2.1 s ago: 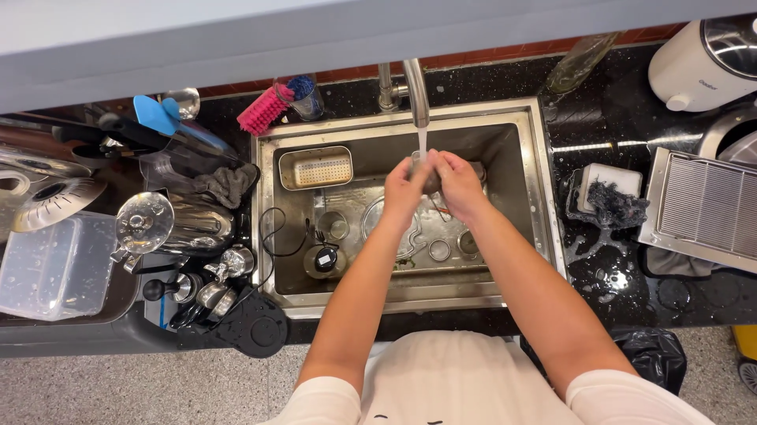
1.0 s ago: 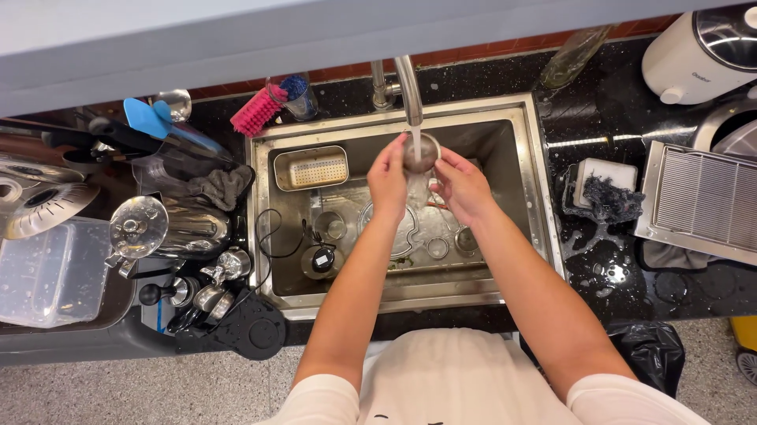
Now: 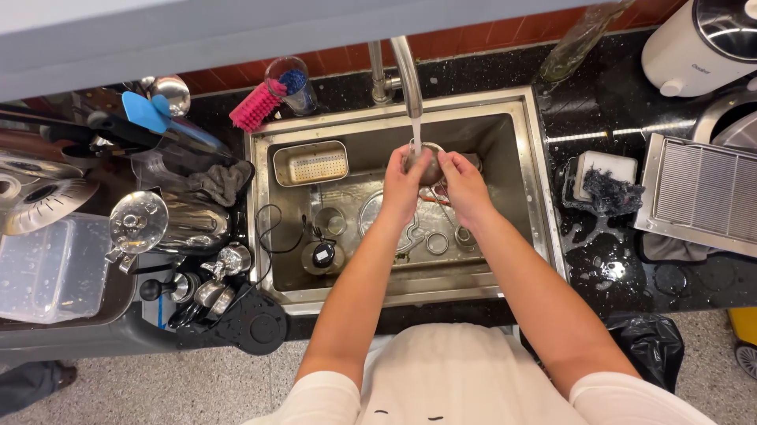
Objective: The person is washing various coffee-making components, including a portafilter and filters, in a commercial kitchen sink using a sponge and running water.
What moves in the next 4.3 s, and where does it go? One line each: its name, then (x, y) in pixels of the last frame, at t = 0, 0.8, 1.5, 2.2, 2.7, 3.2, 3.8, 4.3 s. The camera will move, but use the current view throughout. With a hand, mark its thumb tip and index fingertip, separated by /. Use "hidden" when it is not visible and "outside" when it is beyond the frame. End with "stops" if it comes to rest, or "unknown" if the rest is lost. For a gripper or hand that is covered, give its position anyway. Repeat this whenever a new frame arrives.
larger metal mesh strainer: (425, 165) (426, 162) (417, 175) (78, 128) (92, 134) (128, 139) stops
smaller metal mesh strainer: (465, 237) (465, 237) (465, 237) (465, 237) (465, 237) (465, 237) (475, 224) (482, 189)
dark scouring sponge: (612, 192) (612, 192) (612, 192) (612, 192) (612, 192) (612, 192) (612, 192) (588, 173)
left hand: (424, 155)/(420, 146) (420, 143)/(412, 141) (425, 187)/(408, 162) (101, 129)/(28, 126) (116, 131)/(49, 129) (236, 150)/(224, 147) (467, 245)/(468, 233) (470, 199)/(463, 194)
right hand: (443, 154)/(435, 165) (437, 142)/(426, 147) (440, 188)/(431, 178) (460, 210)/(453, 207) (463, 219)/(457, 218) (471, 224)/(468, 222) (613, 193)/(622, 181) (591, 180)/(605, 162)

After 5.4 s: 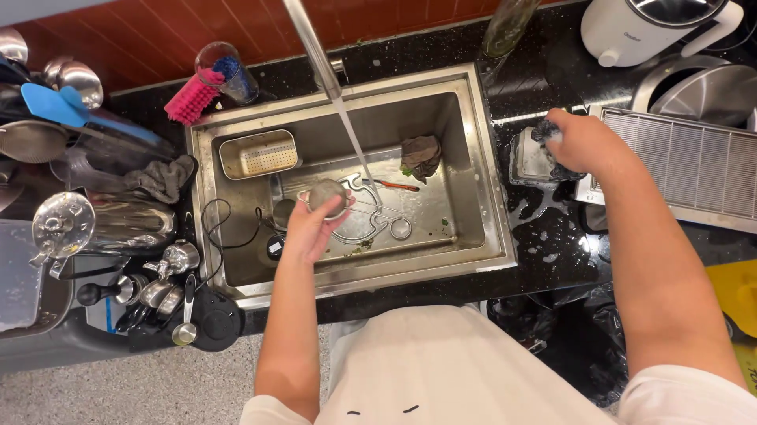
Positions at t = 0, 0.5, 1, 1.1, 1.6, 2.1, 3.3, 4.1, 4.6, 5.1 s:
smaller metal mesh strainer: (328, 198) (292, 192) (353, 206) (365, 207) (389, 206) (379, 202) (378, 188) (386, 204) (387, 203) (398, 204)
dark scouring sponge: (549, 132) (551, 129) (556, 126) (544, 124) (387, 190) (380, 191) (427, 173) (389, 204) (390, 203) (393, 216)
left hand: (337, 202)/(327, 185) (315, 202)/(311, 197) (357, 227)/(356, 223) (365, 229)/(367, 226) (391, 228)/(394, 237) (387, 227)/(392, 225) (376, 211)/(382, 212) (384, 230)/(388, 226) (384, 229)/(386, 223) (386, 233)/(387, 231)
right hand: (550, 145)/(551, 117) (539, 142)/(559, 120) (542, 130)/(552, 129) (521, 133)/(541, 126) (390, 195)/(385, 177) (386, 219)/(372, 202) (428, 174)/(432, 167) (393, 209)/(391, 203) (398, 215)/(396, 203) (400, 216)/(396, 201)

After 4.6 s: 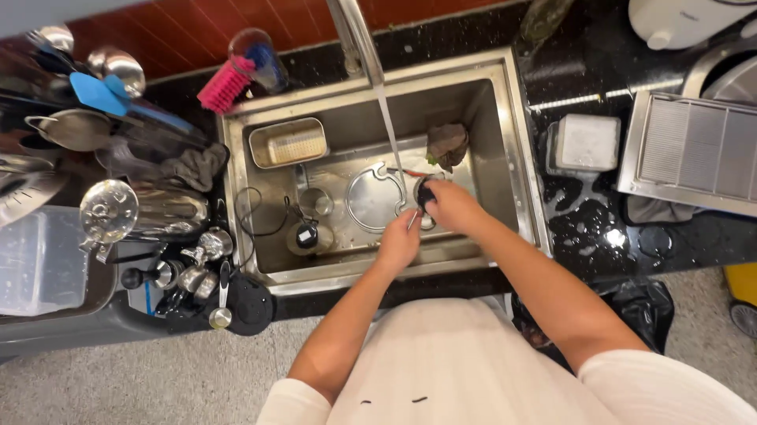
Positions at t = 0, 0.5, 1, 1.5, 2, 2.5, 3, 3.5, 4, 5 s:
smaller metal mesh strainer: (425, 196) (435, 198) (407, 159) (410, 159) (391, 154) (397, 148) (393, 150) (396, 147) (395, 134) (387, 132)
dark scouring sponge: (426, 196) (429, 210) (603, 148) (603, 156) stops
left hand: (418, 222)/(420, 216) (420, 226)/(421, 224) (397, 184)/(384, 190) (404, 189)/(387, 196) (399, 184)/(388, 193) (393, 181)/(381, 195) (393, 184)/(383, 198) (396, 176)/(394, 190) (384, 129)/(383, 119) (383, 121)/(373, 103)
right hand: (433, 208)/(430, 195) (435, 209)/(431, 194) (620, 153)/(619, 143) (424, 176)/(414, 149) (380, 160)/(372, 144) (399, 155)/(392, 132) (399, 147)/(390, 130) (414, 130)/(396, 130) (400, 147)/(384, 124) (405, 147)/(400, 162)

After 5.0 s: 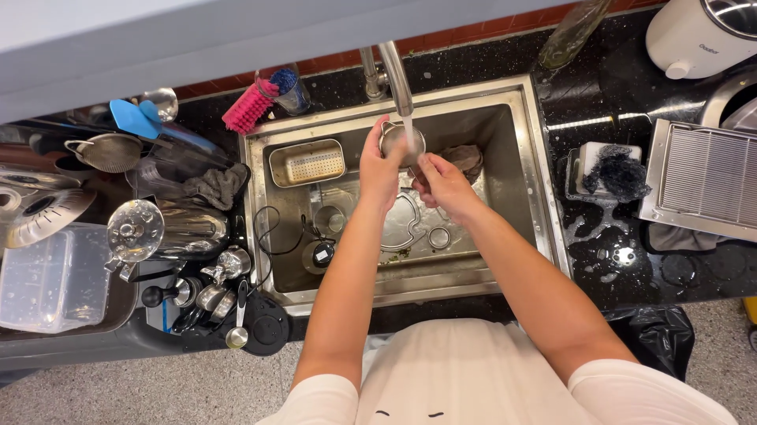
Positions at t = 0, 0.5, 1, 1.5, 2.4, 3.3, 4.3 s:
smaller metal mesh strainer: (402, 145) (414, 164) (407, 180) (419, 166) (403, 151) (99, 129) (108, 121)
left hand: (399, 134)/(389, 116) (435, 161)/(433, 137) (427, 191)/(428, 180) (418, 144)/(419, 142) (381, 145)/(388, 130) (106, 124)/(64, 134) (141, 126)/(72, 126)
right hand: (420, 159)/(414, 174) (426, 184)/(418, 188) (420, 203)/(419, 212) (417, 196)/(414, 192) (436, 196)/(432, 206) (451, 218)/(448, 216) (450, 224)/(448, 223)

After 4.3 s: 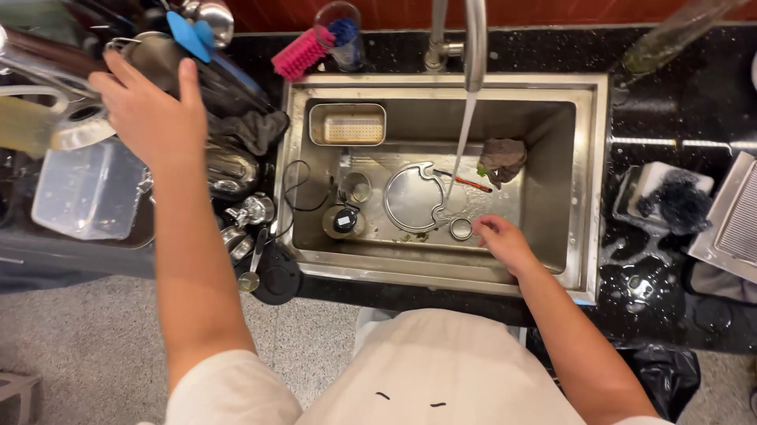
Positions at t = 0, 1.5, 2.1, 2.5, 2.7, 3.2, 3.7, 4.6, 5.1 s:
smaller metal mesh strainer: (156, 61) hidden (148, 79) stops
dark scouring sponge: (678, 204) (678, 204) (678, 204) (660, 200) (652, 199) (651, 195) (652, 179) (598, 185) (387, 200)
small round metal filter basket: (461, 229) (472, 232) (454, 221) (401, 225) (396, 227) (390, 231) (388, 229) (397, 206) hidden
left hand: (189, 73)/(122, 61) (455, 239)/(474, 229) (453, 208)/(456, 210) (401, 212)/(406, 212) (397, 212)/(402, 212) (397, 218)/(401, 218) (397, 221)/(401, 222) (391, 185)/(411, 191) (394, 174)/(407, 165)
right hand: (477, 226)/(475, 224) (533, 202)/(529, 206) (576, 205)/(581, 201) (617, 199)/(657, 184) (625, 208)/(648, 199) (650, 210)/(678, 175) (664, 194)/(670, 167) (579, 199)/(616, 178) (391, 217)/(390, 190)

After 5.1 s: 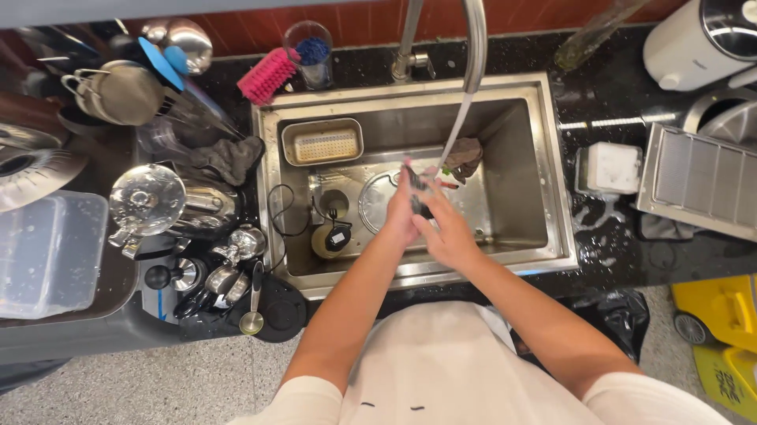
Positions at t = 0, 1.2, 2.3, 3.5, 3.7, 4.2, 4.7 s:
dark scouring sponge: (420, 196) (403, 195) (440, 223) (642, 159) (649, 161) (663, 172) (663, 172)
small round metal filter basket: hidden hidden (410, 213) (446, 160) (443, 164) (462, 161) hidden
left hand: (403, 173)/(413, 163) (379, 172)/(411, 171) (384, 177)/(436, 191) (424, 136)/(455, 146) (428, 141)/(445, 153) (456, 142)/(482, 128) (448, 116)/(478, 112)
right hand: (420, 213)/(417, 187) (412, 194)/(408, 184) (444, 206)/(435, 207) (622, 169)/(645, 158) (636, 169)/(659, 154) (477, 195)/(477, 161) (461, 162)/(463, 129)

